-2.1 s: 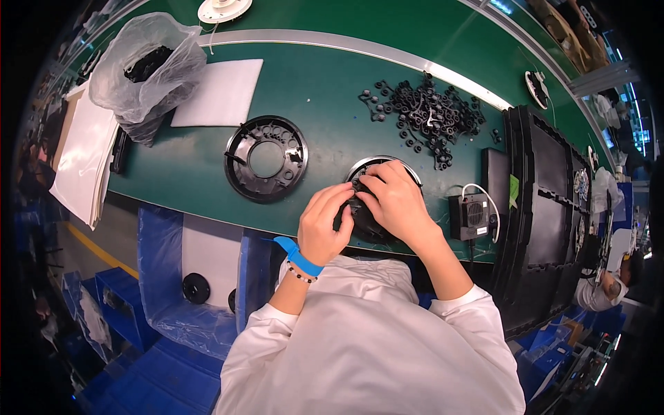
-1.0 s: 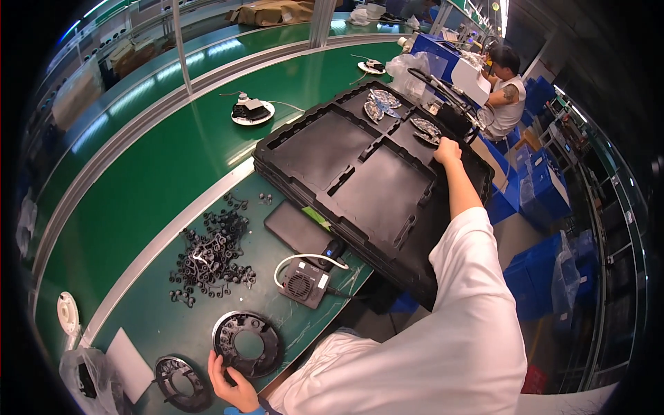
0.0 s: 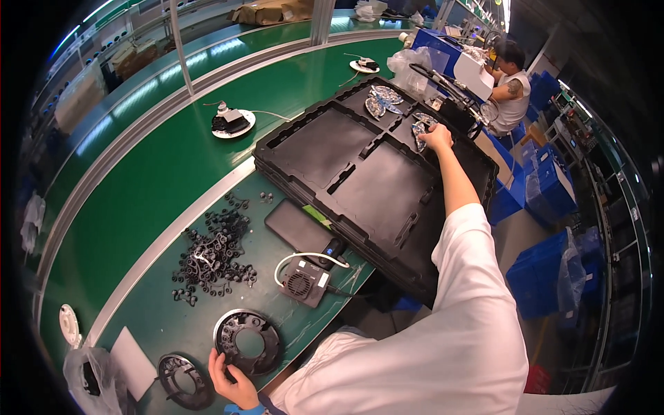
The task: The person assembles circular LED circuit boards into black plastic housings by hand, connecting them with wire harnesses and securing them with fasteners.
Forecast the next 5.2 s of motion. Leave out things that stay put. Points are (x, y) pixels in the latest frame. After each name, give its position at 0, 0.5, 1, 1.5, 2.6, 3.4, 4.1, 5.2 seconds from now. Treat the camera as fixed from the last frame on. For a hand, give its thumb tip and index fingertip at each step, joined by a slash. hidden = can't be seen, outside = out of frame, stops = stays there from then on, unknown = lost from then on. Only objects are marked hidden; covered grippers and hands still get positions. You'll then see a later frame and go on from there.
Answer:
black plastic ring housing: (249, 342) (252, 336) (244, 350) (242, 355) (245, 357) (234, 363) (114, 270) (85, 313)
black plastic ring housing: (185, 381) (185, 381) (185, 381) (185, 381) (185, 381) (185, 381) (185, 381) (230, 352)
curved blue LED circuit board: (421, 132) (356, 112) (224, 340) (217, 350) (210, 359) (206, 362) (81, 298) (89, 336)
left hand: (228, 368)/(221, 356) (233, 358)/(225, 348) (237, 355)/(221, 349) (236, 355)/(222, 348) (233, 357)/(225, 350) (232, 357)/(225, 352) (247, 390)/(236, 389) (268, 366)/(262, 366)
right hand: (417, 136)/(429, 130) (365, 105)/(359, 96) (232, 316)/(228, 314) (240, 327)/(229, 320) (243, 333)/(241, 324) (291, 364)/(259, 351) (145, 279)/(141, 275) (222, 255)/(216, 241)

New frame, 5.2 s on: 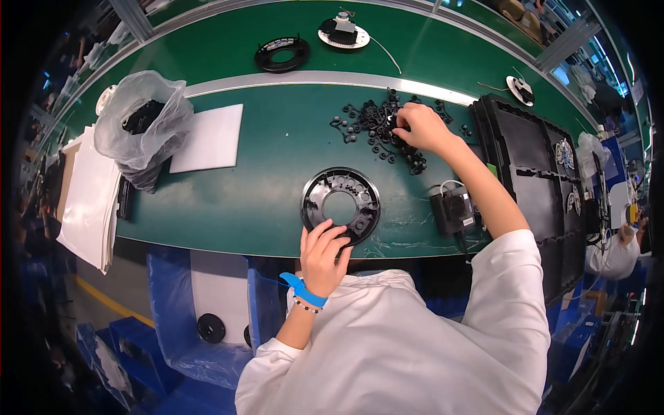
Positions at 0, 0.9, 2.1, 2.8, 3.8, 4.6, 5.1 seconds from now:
curved blue LED circuit board: hidden hidden hidden hidden (576, 194) (380, 240) (327, 210)
small black plastic button strip: (394, 123) (402, 115) (346, 183) hidden (350, 177) stops
left hand: (347, 247)/(345, 242) (346, 249)/(344, 245) (353, 243)/(349, 240) (346, 243)/(345, 237) (335, 239)/(334, 231) (366, 243)/(370, 233) (336, 220)/(332, 223)
right hand: (395, 134)/(401, 121) (400, 115)/(404, 116) (354, 192)/(357, 186) (351, 193)/(343, 180) (573, 198)/(575, 199) (384, 251)/(367, 218) (347, 226)/(335, 204)

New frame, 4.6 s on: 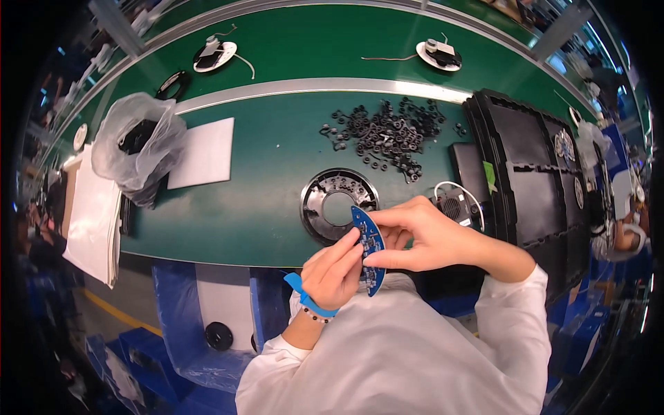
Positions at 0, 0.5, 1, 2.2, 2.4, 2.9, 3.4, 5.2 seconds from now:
black plastic ring housing: (339, 207) (339, 207) (339, 207) (339, 207) (338, 206) (336, 205) (344, 204) (314, 67)
curved blue LED circuit board: (368, 249) (316, 220) (348, 181) (342, 181) (340, 178) (340, 179) (349, 178) hidden
left hand: (357, 252)/(358, 243) (327, 229)/(323, 232) (315, 231)/(311, 232) (326, 235)/(322, 236) (327, 235)/(323, 235) (327, 236)/(323, 236) (314, 241)/(304, 227) (283, 331)/(280, 344)
right hand: (371, 261)/(354, 228) (337, 235)/(323, 214) (360, 199)/(357, 179) (357, 190)/(354, 179) (354, 188)/(352, 174) (359, 219)/(359, 201) (383, 229)/(383, 224) (246, 252)/(209, 244)

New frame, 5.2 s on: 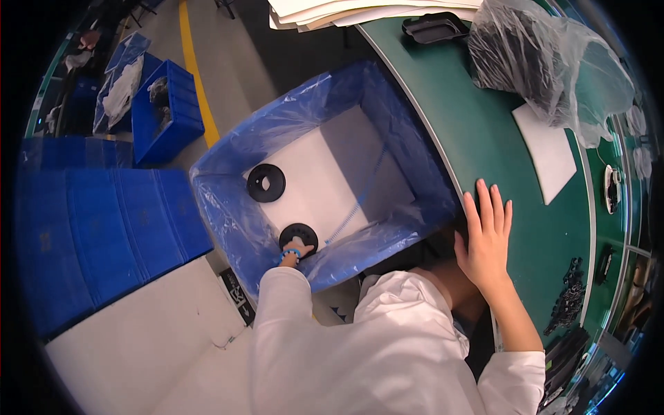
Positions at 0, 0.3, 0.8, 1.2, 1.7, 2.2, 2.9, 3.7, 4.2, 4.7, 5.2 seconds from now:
black plastic ring housing: (298, 240) (298, 241) (296, 236) (297, 227) (313, 219) (312, 182) (529, 318) (524, 325) stops
black plastic ring housing: hidden hidden hidden hidden hidden hidden (549, 288) (534, 269) stops
small black plastic button strip: hidden hidden hidden hidden hidden hidden hidden (565, 297) (568, 298) (521, 309) (519, 304)
left hand: (316, 245)/(294, 243) (321, 246)/(301, 245) (349, 221)/(338, 209) (324, 227)/(318, 218) (320, 227)/(315, 223) (315, 191)/(304, 186) (507, 313)/(542, 275) (507, 242)/(518, 224) (507, 243)/(518, 225) (495, 335)/(523, 302) (495, 332)/(523, 304)
right hand: (466, 234)/(468, 193) (470, 235)/(469, 195) (456, 232)/(458, 193) (450, 230)/(452, 192) unknown

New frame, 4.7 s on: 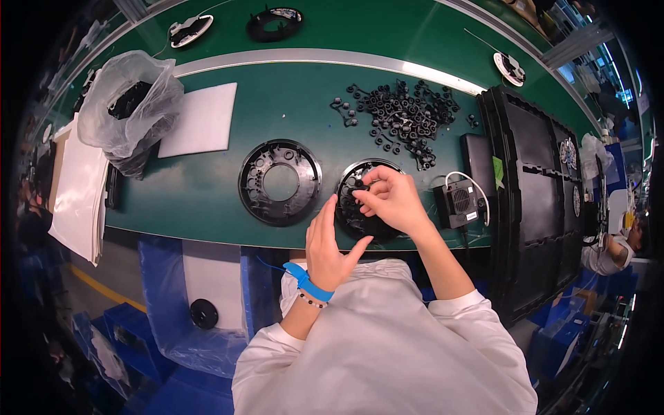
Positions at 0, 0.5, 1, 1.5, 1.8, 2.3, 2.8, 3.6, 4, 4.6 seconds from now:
black plastic ring housing: (373, 200) (376, 200) (375, 199) (374, 199) (379, 200) (383, 214) (379, 217) (393, 215) stops
curved blue LED circuit board: hidden hidden hidden hidden hidden hidden (566, 157) (569, 140) (352, 222) (346, 260)
small black plastic button strip: (358, 194) (350, 194) (351, 195) (351, 197) (354, 196) (381, 188) stops
left hand: (367, 239)/(332, 198) (366, 237)/(335, 198) (366, 237)/(336, 198) (367, 237)/(335, 198) (363, 235)/(338, 196) (349, 208)/(351, 171) (329, 209)/(332, 184) (320, 214)/(322, 194) (353, 249)/(353, 211) (334, 255)/(347, 271)
right hand: (356, 194)/(362, 185) (352, 198)/(358, 185) (359, 199)/(358, 186) (357, 209)/(358, 187) (359, 211)/(361, 188) (458, 237)/(467, 207) (561, 181)/(564, 182) (573, 152)/(573, 155) (365, 278)/(378, 253) (358, 283)/(356, 259)

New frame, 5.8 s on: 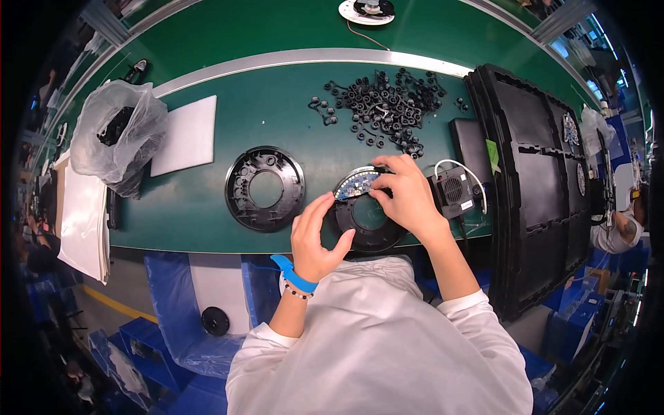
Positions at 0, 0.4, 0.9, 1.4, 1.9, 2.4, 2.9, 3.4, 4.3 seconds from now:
black plastic ring housing: (369, 211) (369, 212) (368, 211) (370, 210) (371, 210) (370, 212) (387, 176) (382, 33) (364, 30)
black plastic ring housing: (265, 189) (265, 189) (265, 189) (265, 189) (265, 189) (265, 189) (265, 189) (265, 189) (313, 191)
curved blue LED circuit board: (358, 185) (359, 185) (358, 185) (360, 183) (360, 183) (368, 183) (387, 142) (387, 23) (366, 17)
left hand: (349, 231)/(332, 198) (348, 233)/(333, 202) (349, 233)/(334, 204) (349, 232)/(334, 205) (350, 233)/(334, 205) (352, 233)/(335, 208) (344, 241)/(326, 211) (292, 260)/(273, 243) (327, 232)/(321, 227)
right hand: (377, 193)/(377, 186) (379, 193)/(377, 188) (378, 192)/(378, 188) (378, 192)/(375, 185) (378, 193)/(376, 185) (384, 258)/(384, 239) (405, 228)/(411, 220) (373, 49)/(379, 46) (328, 122)/(335, 106)

